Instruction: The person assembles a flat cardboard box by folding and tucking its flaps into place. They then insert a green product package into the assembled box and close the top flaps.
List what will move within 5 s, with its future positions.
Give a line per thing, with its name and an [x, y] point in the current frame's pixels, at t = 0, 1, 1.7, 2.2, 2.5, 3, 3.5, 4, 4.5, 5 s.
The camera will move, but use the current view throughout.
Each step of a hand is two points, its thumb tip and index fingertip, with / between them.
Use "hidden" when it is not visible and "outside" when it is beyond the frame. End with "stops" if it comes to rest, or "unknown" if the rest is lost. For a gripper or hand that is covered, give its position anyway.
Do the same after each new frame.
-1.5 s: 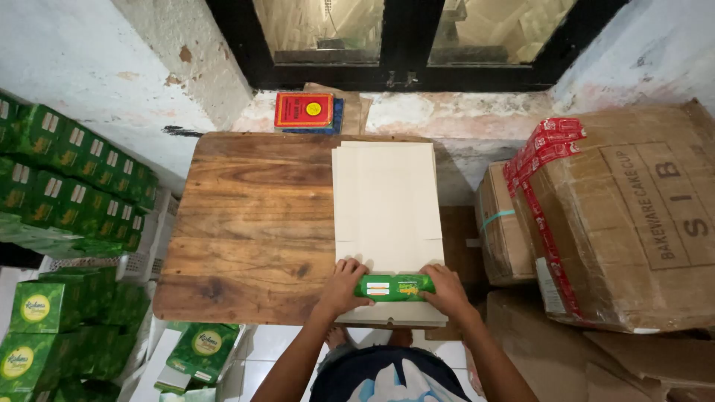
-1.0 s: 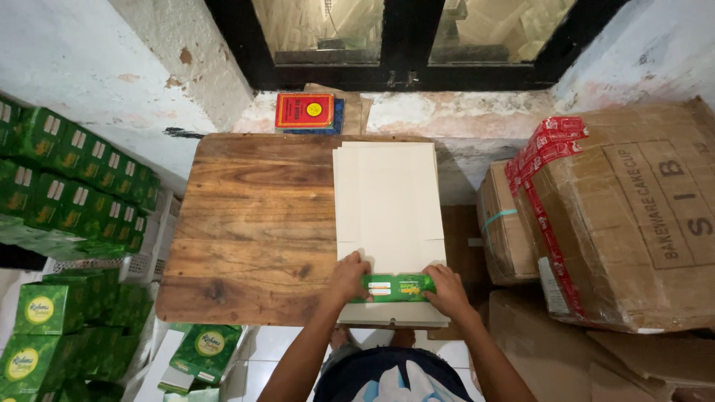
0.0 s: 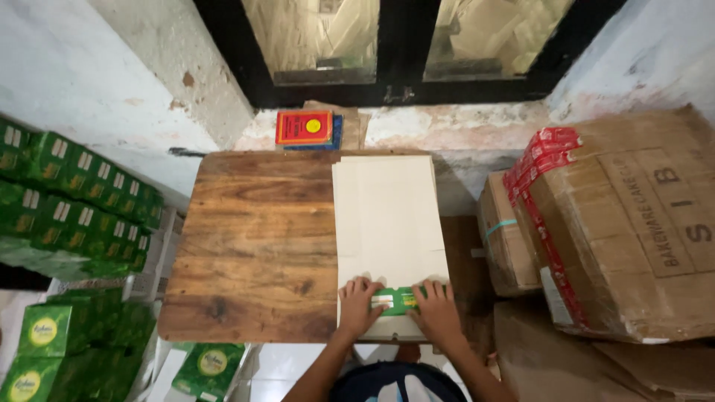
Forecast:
green printed cardboard box blank: [391, 241] [392, 239] [392, 249] [393, 255] [391, 257] [393, 252] [391, 249] stops
left hand: [386, 307]/[381, 289] [368, 314]/[367, 302] [351, 321]/[354, 306] [355, 313]/[359, 297] [354, 308]/[352, 294] [356, 293]/[351, 287] [355, 272]/[339, 268] [356, 270]/[336, 264] [373, 285]/[334, 266] [376, 285]/[338, 268]
right hand: [409, 312]/[415, 286] [425, 307]/[425, 303] [442, 324]/[442, 317] [455, 317]/[455, 307] [449, 318]/[447, 306] [444, 289]/[443, 283] [433, 274]/[438, 271] [430, 274]/[442, 272] [427, 274]/[441, 272] [414, 283]/[445, 268]

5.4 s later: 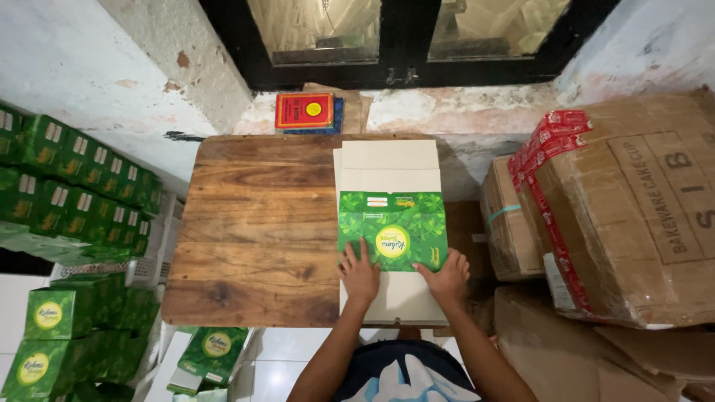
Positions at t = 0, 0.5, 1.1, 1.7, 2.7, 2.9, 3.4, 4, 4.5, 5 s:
green printed cardboard box blank: [392, 229] [392, 230] [390, 228] [397, 230] [397, 258] [400, 259] [394, 264] [395, 270] [395, 270] [398, 286]
left hand: [379, 266]/[361, 238] [388, 271]/[360, 238] [374, 269]/[360, 238] [363, 272]/[330, 243] [348, 301]/[349, 299] [318, 281]/[331, 282] [346, 294]/[341, 273] [353, 253]/[347, 245] [355, 242]/[351, 232] [349, 268]/[361, 262]
right hand: [413, 266]/[446, 250] [410, 271]/[445, 255] [418, 270]/[444, 250] [432, 275]/[451, 278] [455, 286]/[453, 281] [461, 288]/[446, 276] [448, 263]/[441, 264] [440, 268]/[440, 255] [440, 240]/[443, 232] [444, 264]/[435, 254]

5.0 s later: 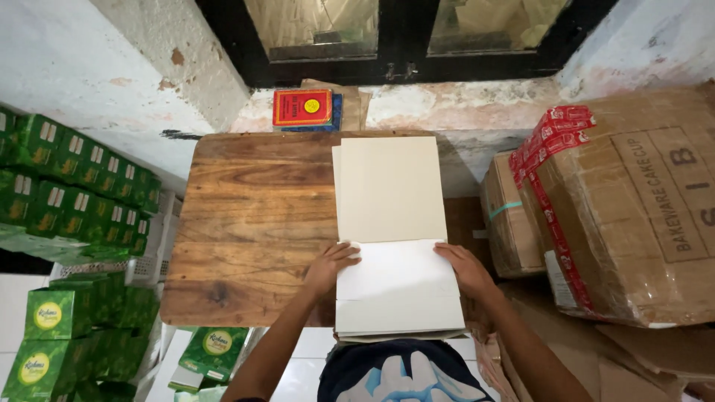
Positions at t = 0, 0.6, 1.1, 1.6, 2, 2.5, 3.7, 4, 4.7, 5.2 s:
left hand: [347, 267]/[359, 261] [345, 272]/[362, 261] [376, 261]/[376, 244] [388, 268]/[380, 244] [390, 267]/[392, 242] [394, 265]/[387, 240] [364, 290]/[339, 274] [361, 285]/[339, 272] [356, 284]/[337, 274] [345, 283]/[334, 275]
right hand: [443, 263]/[434, 252] [415, 275]/[415, 245] [394, 276]/[401, 243] [392, 269]/[400, 242] [392, 265]/[398, 241] [394, 280]/[397, 243] [430, 285]/[447, 267] [439, 279]/[450, 270] stops

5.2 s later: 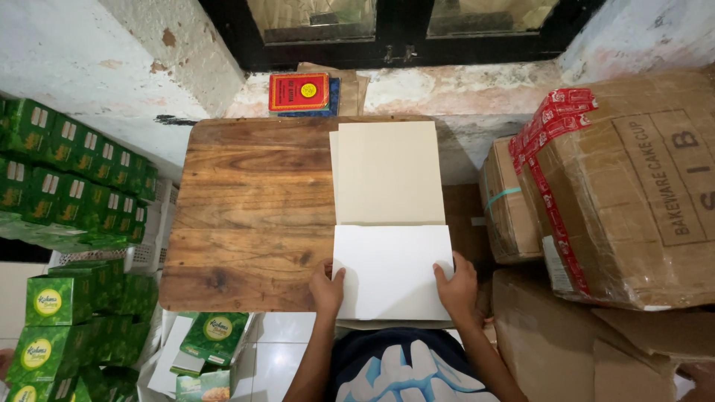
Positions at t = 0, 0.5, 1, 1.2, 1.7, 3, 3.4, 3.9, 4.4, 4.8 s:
green printed cardboard box blank: [393, 274] [393, 270] [395, 267] [394, 266] [394, 265] [387, 236] [387, 230] stops
left hand: [345, 270]/[334, 263] [338, 262]/[325, 256] [381, 307]/[381, 249] [369, 274]/[384, 251] [369, 219]/[376, 227] [373, 184]/[371, 165] [372, 185]/[372, 165] [372, 185]/[370, 167] [371, 183]/[371, 163] [370, 181]/[366, 157]
right hand: [434, 267]/[452, 255] [443, 277]/[463, 247] [450, 254]/[454, 238] [453, 244]/[454, 233] [424, 243]/[436, 212] [401, 181]/[394, 171] [400, 179]/[394, 170] [394, 179]/[387, 162] stops

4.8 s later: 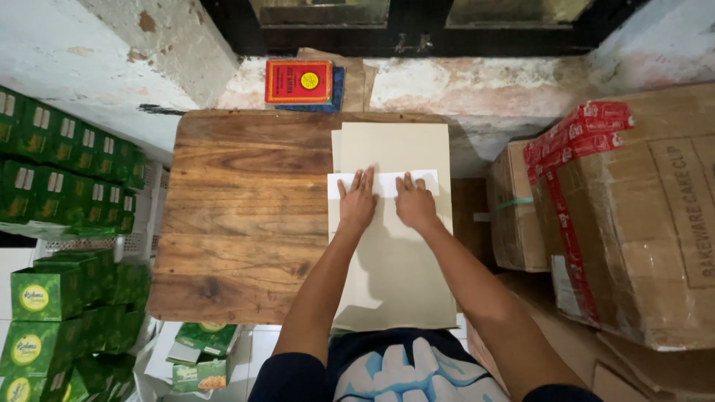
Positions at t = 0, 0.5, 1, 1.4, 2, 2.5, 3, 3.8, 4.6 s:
left hand: [376, 196]/[373, 169] [384, 194]/[378, 173] [379, 191]/[360, 169] [372, 191]/[355, 170] [341, 184]/[325, 170] [344, 223]/[329, 218] [343, 279]/[335, 275] [372, 307]/[364, 276] [347, 318]/[343, 301]
right hand: [398, 199]/[398, 179] [387, 194]/[392, 173] [396, 194]/[400, 171] [390, 193]/[396, 170] [423, 180]/[429, 167] [445, 225]/[456, 221] [442, 285]/[452, 281] [412, 307]/[422, 288] [433, 297]/[435, 279]

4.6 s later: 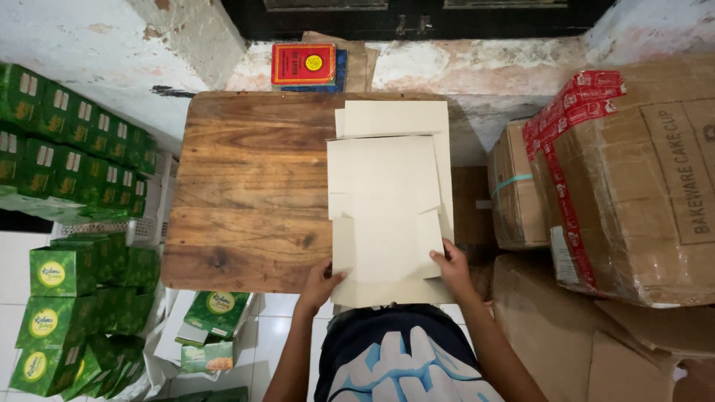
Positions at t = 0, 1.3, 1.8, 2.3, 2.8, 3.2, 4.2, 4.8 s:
green printed cardboard box blank: [387, 219] [398, 203] [397, 203] [399, 203] [399, 204] [399, 198] stops
left hand: [347, 276]/[344, 262] [358, 259]/[357, 233] [365, 264]/[354, 243] [367, 252]/[375, 230] [374, 237]/[379, 235] [380, 234]/[392, 210] [393, 238]/[391, 205] [345, 271]/[334, 279]
right hand: [429, 255]/[431, 239] [431, 250]/[439, 221] [432, 250]/[441, 228] [412, 266]/[423, 228] [410, 264]/[416, 232] [420, 250]/[416, 220] [416, 255]/[417, 212] [444, 269]/[458, 265]

